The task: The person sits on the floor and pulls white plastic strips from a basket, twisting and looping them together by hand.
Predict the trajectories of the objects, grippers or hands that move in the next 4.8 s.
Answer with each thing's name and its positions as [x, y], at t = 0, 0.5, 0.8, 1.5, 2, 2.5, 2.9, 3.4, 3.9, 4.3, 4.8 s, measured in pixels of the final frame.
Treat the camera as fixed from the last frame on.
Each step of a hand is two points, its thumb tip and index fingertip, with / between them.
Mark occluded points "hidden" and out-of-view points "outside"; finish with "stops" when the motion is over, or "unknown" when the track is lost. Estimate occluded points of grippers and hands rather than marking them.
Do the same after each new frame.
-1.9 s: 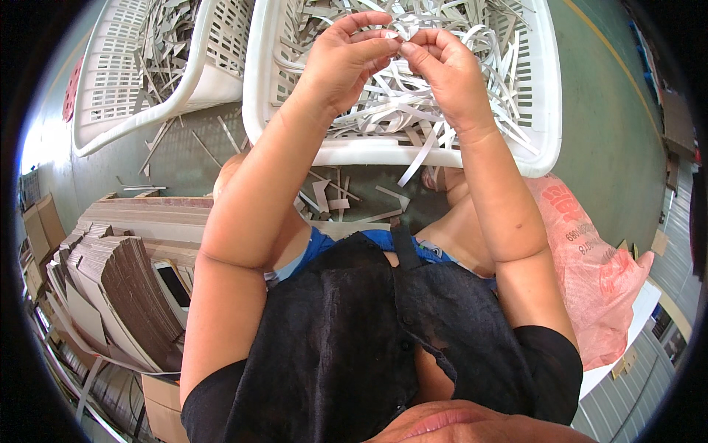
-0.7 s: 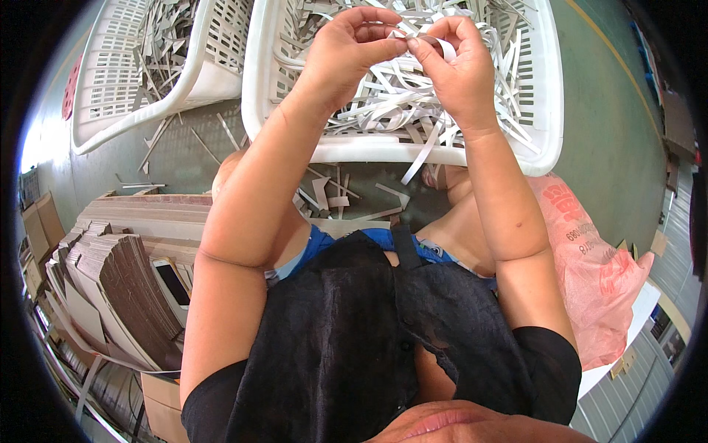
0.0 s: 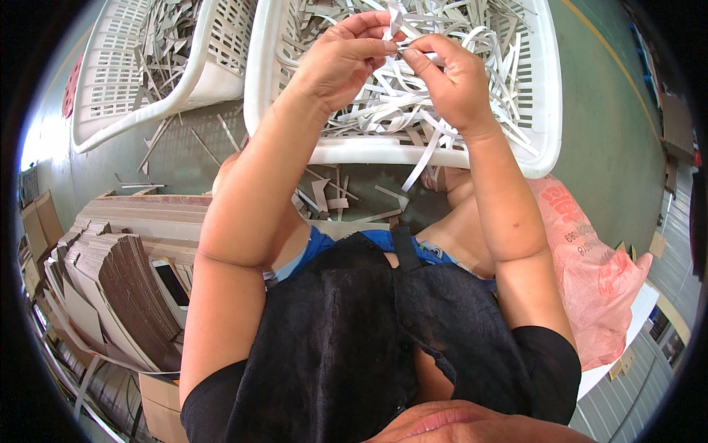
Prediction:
white plastic strip: [398, 35] [404, 23] [467, 42] [416, 46] [413, 40] [402, 40] [401, 41] [357, 19] [402, 31] stops
left hand: [391, 40]/[396, 21] outside [258, 2]/[272, 1] [388, 35]/[399, 19] [408, 46]/[412, 34] [393, 39]/[399, 31] [395, 40]/[397, 31] [377, 25]/[368, 13] [399, 38]/[395, 24] [402, 42]/[406, 34] [389, 31]/[396, 29]
right hand: [405, 54]/[410, 55] [462, 39]/[467, 56] [479, 34]/[478, 46] [445, 37]/[442, 45] [421, 48]/[418, 55] [416, 44]/[407, 59] [415, 42]/[406, 56] [472, 23]/[474, 11] [415, 43]/[414, 40] [410, 46]/[419, 38] [434, 44]/[432, 20]

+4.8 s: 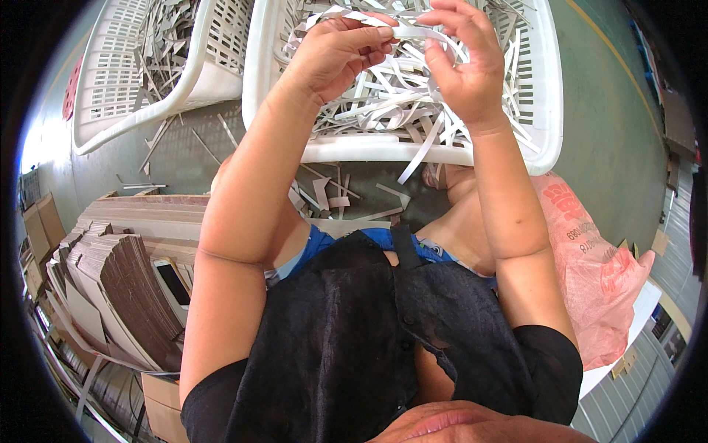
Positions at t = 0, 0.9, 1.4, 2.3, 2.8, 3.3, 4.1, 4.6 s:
white plastic strip: [398, 32] [391, 28] [399, 35] [398, 31] [388, 37] [398, 37] [389, 36] [399, 51]
left hand: [387, 28]/[394, 26] [380, 31]/[380, 22] [387, 31]/[391, 22] [389, 29]/[385, 17] [375, 37]/[373, 25] [392, 41]/[389, 32] [377, 32]/[375, 30] [381, 41]/[381, 39]
right hand: [432, 40]/[430, 16] [408, 40]/[407, 32] [408, 41]/[411, 34] [418, 33]/[414, 31] [408, 45]/[405, 34] [408, 41]/[411, 42] [459, 33]/[447, 18] [420, 53]/[408, 28]

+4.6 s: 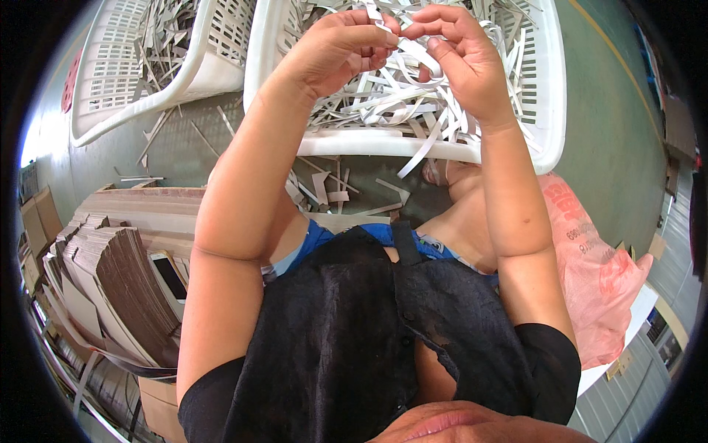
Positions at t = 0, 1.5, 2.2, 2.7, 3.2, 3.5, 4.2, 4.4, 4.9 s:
white plastic strip: [405, 44] [391, 31] [406, 34] [416, 31] [387, 13] [365, 10] [392, 23] [392, 26] [371, 11]
left hand: [386, 34]/[386, 32] [381, 38]/[381, 30] [398, 41]/[396, 25] [404, 34]/[402, 24] [359, 6]/[358, 2] [336, 1]/outside [372, 18]/[371, 15] [365, 12]/[363, 9] [337, 3]/[334, 5]
right hand: [426, 48]/[414, 22] [408, 71]/[404, 26] [420, 38]/[420, 41] [423, 36]/[416, 45] [444, 40]/[431, 23] [551, 42]/[555, 27] [402, 52]/[404, 25] [407, 48]/[404, 37] [529, 52]/[528, 53]

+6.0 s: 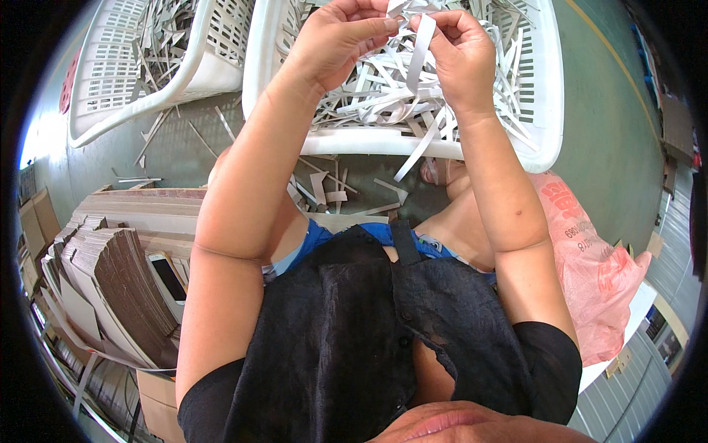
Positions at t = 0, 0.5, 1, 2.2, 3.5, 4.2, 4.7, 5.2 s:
white plastic strip: [420, 28] [419, 32] [407, 42] [410, 34] [379, 16] [402, 42] [418, 36] [420, 35]
left hand: [389, 20]/[383, 8] [390, 31]/[386, 20] [387, 36]/[383, 25] [401, 38]/[399, 23] [352, 4]/outside [379, 22]/[377, 14] [392, 26]/[386, 9] [407, 32]/[399, 15]
right hand: [418, 24]/[422, 27] [417, 31]/[416, 6] [417, 60]/[404, 36] [417, 39]/[424, 40] [529, 41]/[526, 23] [403, 52]/[392, 36] [415, 31]/[416, 30] [421, 29]/[428, 33]

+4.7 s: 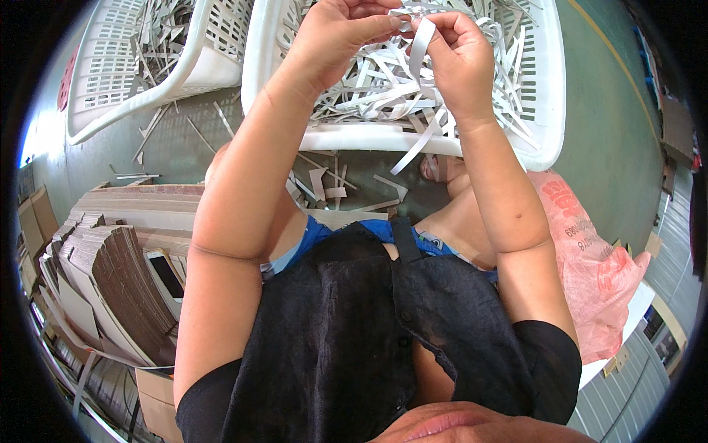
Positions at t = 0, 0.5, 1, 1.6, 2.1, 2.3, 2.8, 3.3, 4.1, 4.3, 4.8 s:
white plastic strip: [421, 31] [423, 30] [413, 36] [440, 44] [436, 41] [428, 43] [430, 14] [398, 25] [428, 32] [427, 35] [437, 44]
left hand: [394, 21]/[389, 4] [410, 27]/[402, 10] [394, 31]/[391, 16] [406, 36]/[406, 17] [390, 13]/[386, 5] [384, 16]/[381, 9] outside [369, 9]/[368, 7] [400, 23]/[393, 8] [402, 28]/[397, 14] [396, 25]/[392, 13]
right hand: [418, 26]/[419, 25] [424, 24]/[431, 28] [443, 41]/[418, 13] [425, 34]/[431, 29] [411, 36]/[419, 33] [409, 42]/[422, 35] [447, 33]/[450, 30] [449, 28]/[446, 6] [417, 29]/[423, 25] [416, 31]/[418, 21] [413, 42]/[419, 25]

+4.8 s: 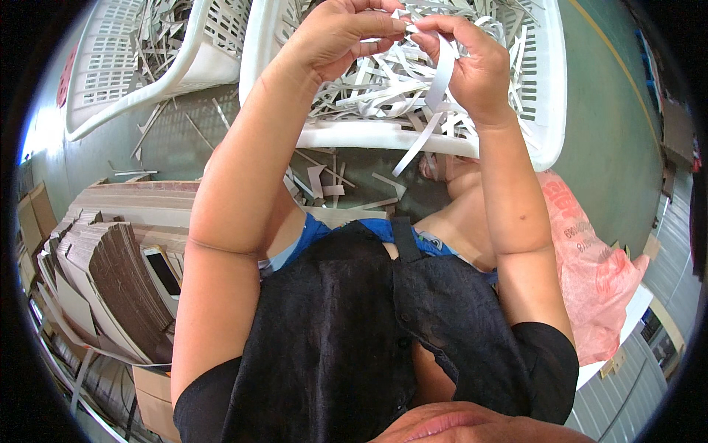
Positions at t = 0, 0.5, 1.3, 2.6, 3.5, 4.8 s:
white plastic strip: [438, 42] [448, 30] [430, 30] outside [405, 30] [437, 43]
left hand: [397, 22]/[393, 11] [409, 27]/[404, 9] [409, 31]/[406, 22] outside [386, 9]/outside [399, 18]/[406, 9]
right hand: [414, 39]/[420, 23] [426, 26]/[432, 32] [417, 30]/[422, 10] [595, 63]/[590, 62] [409, 32]/[405, 20] [418, 28]/[425, 20]

